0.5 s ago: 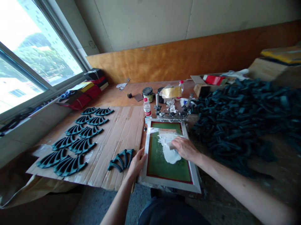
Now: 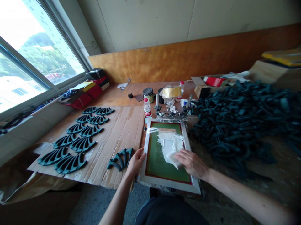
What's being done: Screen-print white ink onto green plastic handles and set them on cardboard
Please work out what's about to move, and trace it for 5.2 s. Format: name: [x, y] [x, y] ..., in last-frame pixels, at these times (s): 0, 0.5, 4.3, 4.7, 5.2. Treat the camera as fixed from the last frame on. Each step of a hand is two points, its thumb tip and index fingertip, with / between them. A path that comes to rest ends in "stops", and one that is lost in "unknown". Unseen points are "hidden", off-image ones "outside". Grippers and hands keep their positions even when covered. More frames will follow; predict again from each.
yellow-edged screen-printing frame: [167, 154] [173, 143] [179, 111] [179, 111] [178, 108]
small ink squeegee: [174, 159] [173, 113] [173, 113] [173, 118] [172, 124]
left hand: [146, 153]/[145, 149] [135, 131]/[143, 133] [126, 124]/[125, 123] [134, 135]/[136, 135] [131, 105]/[141, 111]
right hand: [180, 157]/[174, 158] [187, 122]/[186, 118] unknown

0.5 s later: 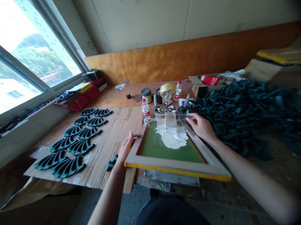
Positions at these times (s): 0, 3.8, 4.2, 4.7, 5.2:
yellow-edged screen-printing frame: [171, 144] [177, 111] [177, 111] [175, 109] [168, 153]
small ink squeegee: [171, 121] [171, 121] [171, 124] [170, 127] [170, 132]
left hand: [133, 133]/[141, 135] [125, 126]/[124, 125] [133, 136]/[134, 136] [128, 106]/[139, 113] [145, 154]/[142, 146]

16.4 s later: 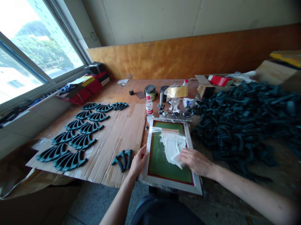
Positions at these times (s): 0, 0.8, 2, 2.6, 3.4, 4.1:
yellow-edged screen-printing frame: [171, 154] [175, 148] [171, 106] [180, 106] [169, 153] [169, 154]
small ink squeegee: [179, 159] [178, 121] hidden hidden [174, 141] [177, 140]
green plastic handle: hidden hidden [229, 150] [179, 154] hidden hidden
left hand: [148, 153]/[147, 146] [141, 135]/[147, 137] [118, 163]/[118, 174] [139, 111]/[146, 113] [148, 154]/[146, 148] [149, 154]/[146, 147]
right hand: [184, 157]/[181, 161] [190, 117]/[189, 110] [235, 156]/[222, 153] [183, 154]/[174, 150] [179, 145]/[177, 145] [177, 145]/[172, 139]

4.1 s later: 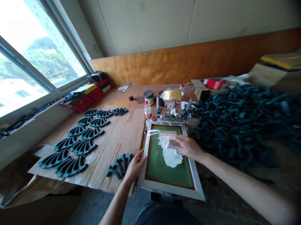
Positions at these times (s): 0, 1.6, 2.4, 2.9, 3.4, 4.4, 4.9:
yellow-edged screen-printing frame: [168, 158] [178, 111] [178, 111] [178, 111] [178, 111] [168, 158] [169, 157]
small ink squeegee: [174, 142] hidden hidden hidden [186, 112] [173, 136] [178, 153]
green plastic handle: [129, 161] [129, 161] [129, 152] [125, 119] stops
green plastic handle: [124, 163] [124, 163] [124, 152] [121, 119] stops
green plastic handle: [119, 167] [119, 167] [118, 153] [117, 118] stops
green plastic handle: [113, 171] [113, 171] [110, 155] [112, 117] [113, 119] stops
green plastic handle: hidden [108, 178] [107, 161] [112, 119] stops
green plastic handle: hidden [207, 152] [174, 156] [173, 155] [173, 154] hidden hidden
left hand: [147, 157]/[145, 150] [112, 174]/[113, 183] [128, 158]/[123, 155] [122, 124]/[121, 120] [124, 124]/[123, 120] [145, 152]/[144, 145] [146, 152]/[146, 147]
right hand: [174, 148]/[169, 141] [208, 156]/[206, 152] [180, 160]/[173, 155] unknown

